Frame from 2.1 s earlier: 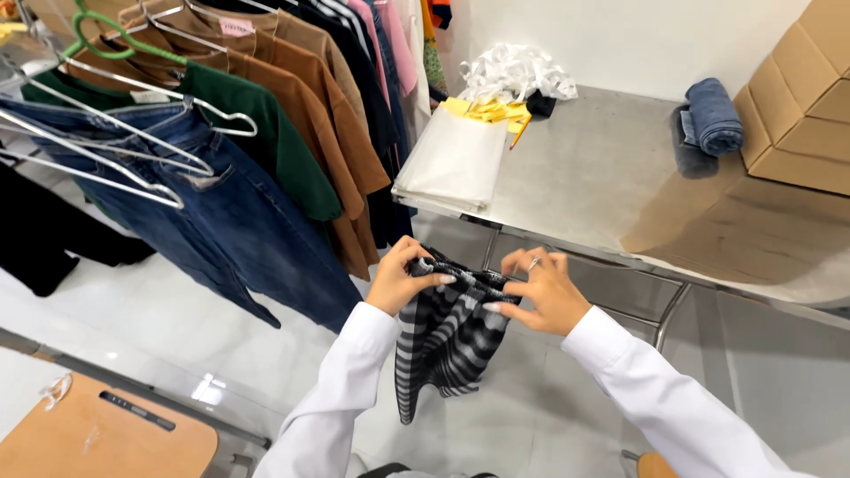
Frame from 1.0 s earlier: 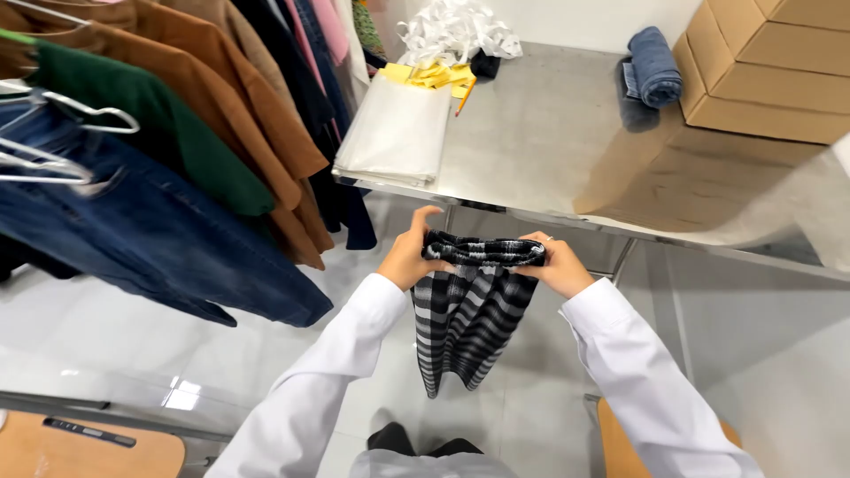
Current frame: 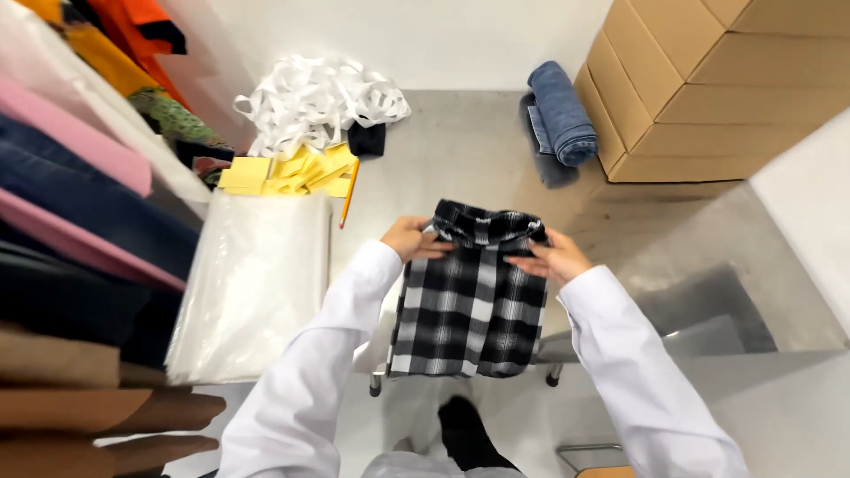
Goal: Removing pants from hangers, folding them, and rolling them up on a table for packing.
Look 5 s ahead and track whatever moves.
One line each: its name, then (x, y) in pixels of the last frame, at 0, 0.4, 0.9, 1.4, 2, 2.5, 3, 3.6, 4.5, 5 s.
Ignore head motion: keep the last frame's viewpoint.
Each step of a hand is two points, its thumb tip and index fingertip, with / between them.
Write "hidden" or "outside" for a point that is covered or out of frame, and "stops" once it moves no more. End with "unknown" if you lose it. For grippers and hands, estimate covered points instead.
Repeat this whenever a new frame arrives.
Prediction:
black and white plaid pants: (471, 295) (479, 257) (475, 266) (478, 272) (476, 280) (476, 282) (476, 287) (475, 292) stops
left hand: (438, 234)/(449, 227) (438, 155)/(446, 137) (433, 188)/(438, 179) (443, 192)/(438, 185) (438, 213)/(431, 189) (437, 209)/(445, 202) (449, 214)/(437, 215) (438, 221)/(440, 196) (437, 245)/(438, 218) (441, 222)/(440, 219)
right hand: (526, 246)/(524, 231) (517, 154)/(516, 139) (496, 183)/(490, 171) (486, 190)/(483, 180) (482, 205)/(479, 185) (479, 207)/(482, 205) (490, 212)/(487, 197) (490, 222)/(488, 205) (490, 239)/(486, 218) (484, 235)/(481, 216)

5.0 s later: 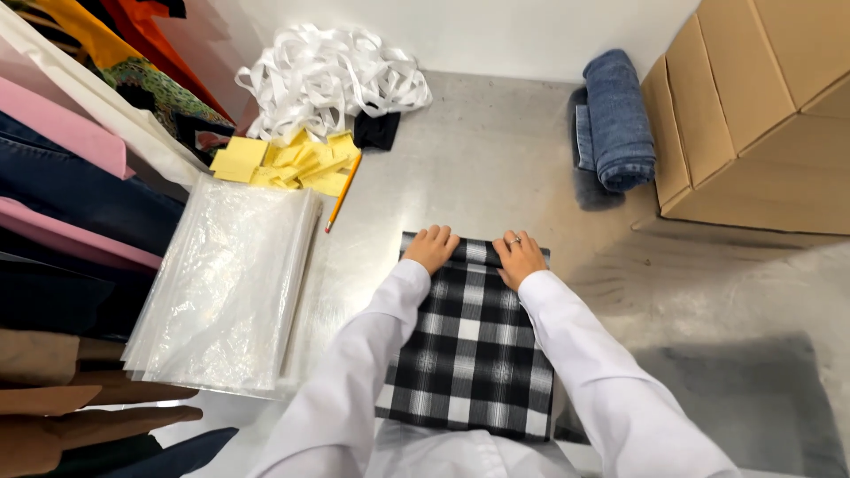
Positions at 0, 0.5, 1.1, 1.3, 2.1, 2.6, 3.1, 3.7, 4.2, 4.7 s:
black and white plaid pants: (469, 339) (461, 335) (460, 333) (458, 336) (454, 337) stops
left hand: (451, 244)/(450, 242) (434, 255)/(439, 224) (426, 254)/(433, 229) (427, 251)/(435, 235) (429, 270)/(437, 234) (425, 261)/(429, 248) (429, 265)/(432, 229) (421, 280)/(423, 253) (429, 281)/(428, 249) (417, 287)/(420, 257)
right hand: (500, 268)/(498, 247) (488, 279)/(493, 243) (496, 272)/(498, 247) (501, 269)/(495, 247) (486, 279)/(486, 250) (482, 283)/(478, 255) (480, 284)/(482, 248) (482, 289)/(481, 261) (483, 293)/(482, 256) (472, 296)/(477, 275)

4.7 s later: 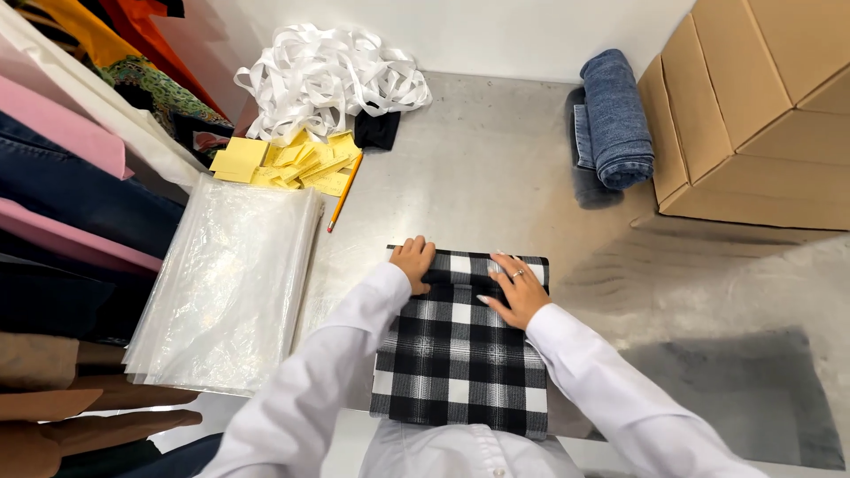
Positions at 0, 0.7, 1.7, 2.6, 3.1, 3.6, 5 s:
black and white plaid pants: (462, 341) (465, 336) (464, 333) (472, 321) (472, 316) (468, 285) (485, 281)
left hand: (426, 289)/(429, 258) (434, 283)/(434, 244) (436, 266)/(435, 226) (452, 275)/(436, 245) (440, 282)/(427, 245) (423, 280)/(441, 244) (463, 308)/(467, 276)
right hand: (484, 297)/(489, 276) (495, 288)/(494, 255) (488, 277)/(492, 245) (485, 281)/(485, 246) (485, 264)/(484, 240) (500, 266)/(489, 249) (519, 289)/(515, 267)

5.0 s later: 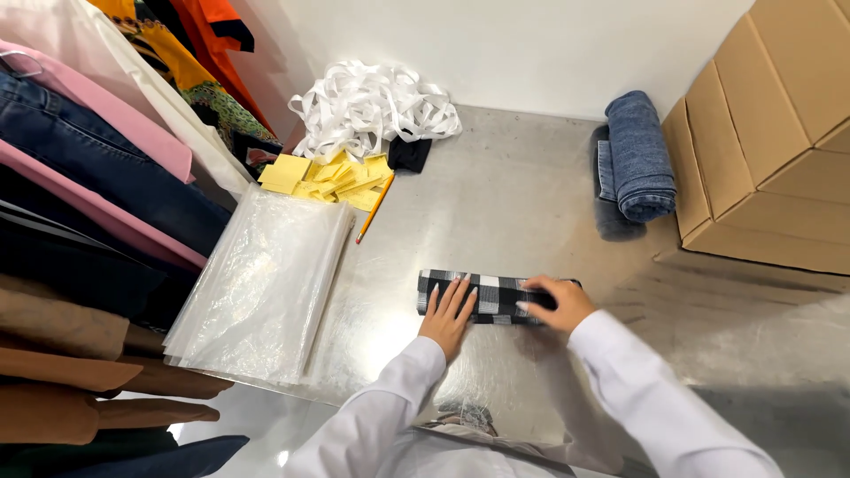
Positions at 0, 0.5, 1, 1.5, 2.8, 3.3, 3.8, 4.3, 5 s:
black and white plaid pants: (494, 297) (510, 263) (567, 155) (584, 130) (583, 148) stops
dark blue jeans with star pocket: (186, 458) (186, 458) (186, 458) (186, 458) (186, 458) (186, 458) (186, 458) (186, 458) outside
left hand: (472, 321)/(477, 291) (483, 270)/(505, 240) (528, 221)/(518, 191) (517, 212)/(517, 201) (202, 446)/(206, 443) outside outside outside outside
right hand: (526, 306)/(522, 285) (542, 310)/(521, 289) (555, 208)/(557, 182) (549, 179)/(565, 157) outside outside outside outside outside

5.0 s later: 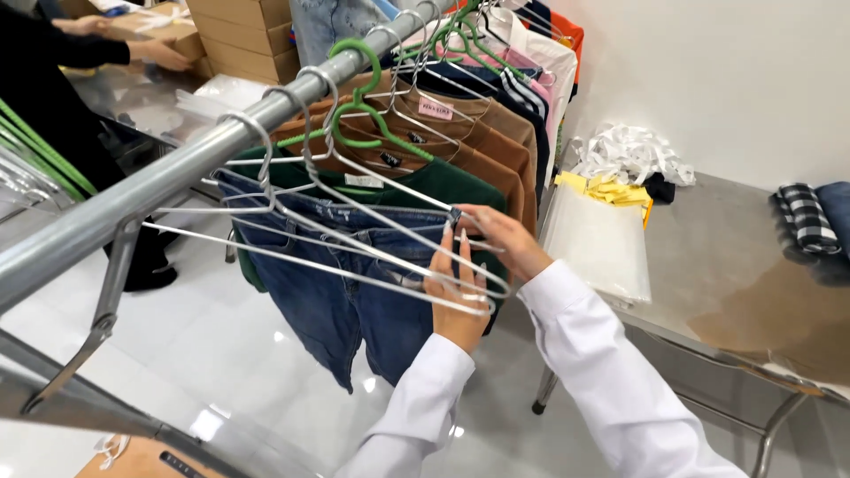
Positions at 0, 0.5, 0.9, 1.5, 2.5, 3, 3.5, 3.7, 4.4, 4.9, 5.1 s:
dark blue jeans with star pocket: (356, 285) (347, 282) (346, 276) (358, 288) (368, 297) (369, 293) (381, 290) (383, 288) (386, 292) (371, 286) (372, 289)
white wire hanger: (359, 186) (366, 191) (368, 190) (367, 193) (369, 193) (372, 199) (376, 195) (382, 193) (375, 187) stops
left hand: (479, 269)/(465, 237) (463, 244)/(448, 216) (465, 238)/(435, 229) (481, 249)/(466, 256) (511, 242)/(483, 245) (526, 263)/(474, 264) (523, 271)/(477, 266) (525, 287)/(480, 268) (524, 280)/(495, 274) (512, 277)/(492, 279) (509, 279)/(491, 282)
right hand: (484, 214)/(457, 204) (494, 200)/(451, 213) (495, 198)/(459, 218) (491, 200)/(487, 228) (500, 199)/(510, 228) (524, 258)/(483, 257) (514, 268)/(500, 263) (513, 270)/(503, 269) (513, 268)/(516, 268) (507, 265)/(508, 267) (506, 266)/(507, 267)

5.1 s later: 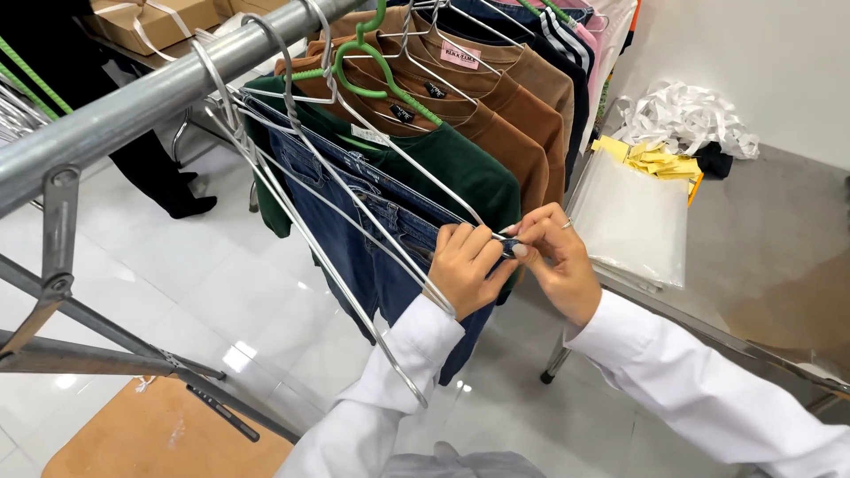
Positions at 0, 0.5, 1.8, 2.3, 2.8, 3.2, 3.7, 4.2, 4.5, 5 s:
dark blue jeans with star pocket: (379, 252) (384, 243) (391, 250) (442, 321) (486, 355) (499, 368) (588, 398) (736, 433) (780, 466) (771, 468)
left hand: (519, 258)/(497, 259) (514, 255)/(493, 265) (531, 258)/(500, 266) (504, 254)/(474, 270) (512, 263)/(490, 278) (485, 338)/(495, 293) (520, 324)/(516, 299) (610, 328)/(615, 325) (617, 344)/(612, 337) (666, 344)/(653, 337)
right hand: (516, 243)/(518, 244) (515, 248)/(517, 249) (514, 269)/(530, 261) (485, 298)/(488, 259) (501, 297)/(504, 280) (557, 320)/(564, 313) (752, 373)/(769, 382) outside outside outside

